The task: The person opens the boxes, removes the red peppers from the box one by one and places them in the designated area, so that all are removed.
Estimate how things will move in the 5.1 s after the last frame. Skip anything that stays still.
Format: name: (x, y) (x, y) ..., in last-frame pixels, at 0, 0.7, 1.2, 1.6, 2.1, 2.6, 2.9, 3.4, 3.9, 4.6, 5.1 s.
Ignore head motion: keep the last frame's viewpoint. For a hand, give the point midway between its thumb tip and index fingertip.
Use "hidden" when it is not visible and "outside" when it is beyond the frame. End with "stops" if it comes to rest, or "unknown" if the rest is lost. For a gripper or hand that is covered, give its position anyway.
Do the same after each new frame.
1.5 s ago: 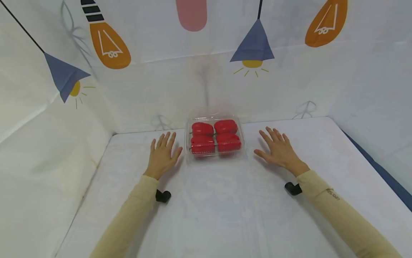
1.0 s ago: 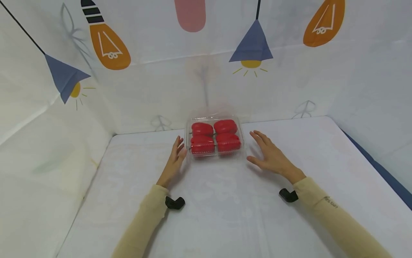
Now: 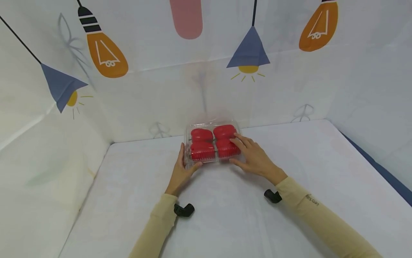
right hand: (231, 152) (232, 152) (233, 153) (234, 153) (233, 152) (234, 153) (235, 152) (236, 151) (235, 151) (240, 139) (244, 114)

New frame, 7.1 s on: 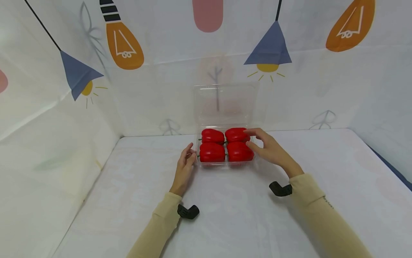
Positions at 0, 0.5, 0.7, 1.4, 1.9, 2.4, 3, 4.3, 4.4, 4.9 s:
red bell pepper: (240, 152) (240, 152) (240, 152) (240, 152) (240, 152) (240, 152) (240, 152) (247, 143) (248, 142) (255, 136)
right hand: (248, 138) (242, 149) (241, 152) (241, 154) (240, 153) (242, 153) (243, 152) (252, 141) (253, 140) (258, 136)

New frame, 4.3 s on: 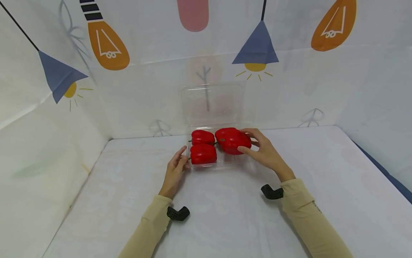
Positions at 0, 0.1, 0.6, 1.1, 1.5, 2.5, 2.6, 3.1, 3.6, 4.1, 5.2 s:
red bell pepper: (236, 143) (238, 142) (244, 136) (249, 134) (254, 133) (260, 138) (260, 138) (260, 138) (259, 138) stops
right hand: (241, 141) (242, 139) (247, 136) (253, 133) (260, 129) (266, 134) stops

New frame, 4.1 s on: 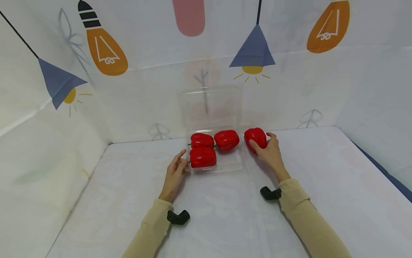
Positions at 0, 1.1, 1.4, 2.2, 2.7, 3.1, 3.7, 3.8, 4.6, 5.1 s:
right hand: (262, 137) (263, 136) (262, 134) (256, 132) (241, 139) (233, 144) (226, 143) stops

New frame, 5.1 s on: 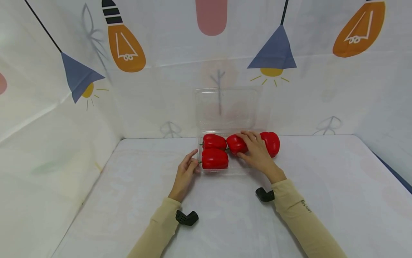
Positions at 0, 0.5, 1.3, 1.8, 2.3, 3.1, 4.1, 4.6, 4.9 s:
red bell pepper: (238, 143) (239, 144) (240, 144) (245, 141) (249, 139) (260, 134) (272, 128) (275, 127) (279, 128)
right hand: (239, 146) (238, 146) (239, 145) (245, 142) (250, 138) (263, 131) (279, 125) (283, 124) (288, 124)

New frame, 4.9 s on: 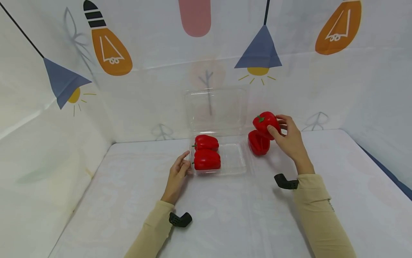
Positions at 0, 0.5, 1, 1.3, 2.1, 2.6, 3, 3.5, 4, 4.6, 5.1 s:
red bell pepper: (267, 125) (272, 127) (278, 127) (280, 130) (281, 137) (279, 141) stops
right hand: (276, 121) (282, 121) (289, 122) (293, 123) (293, 132) (290, 134) stops

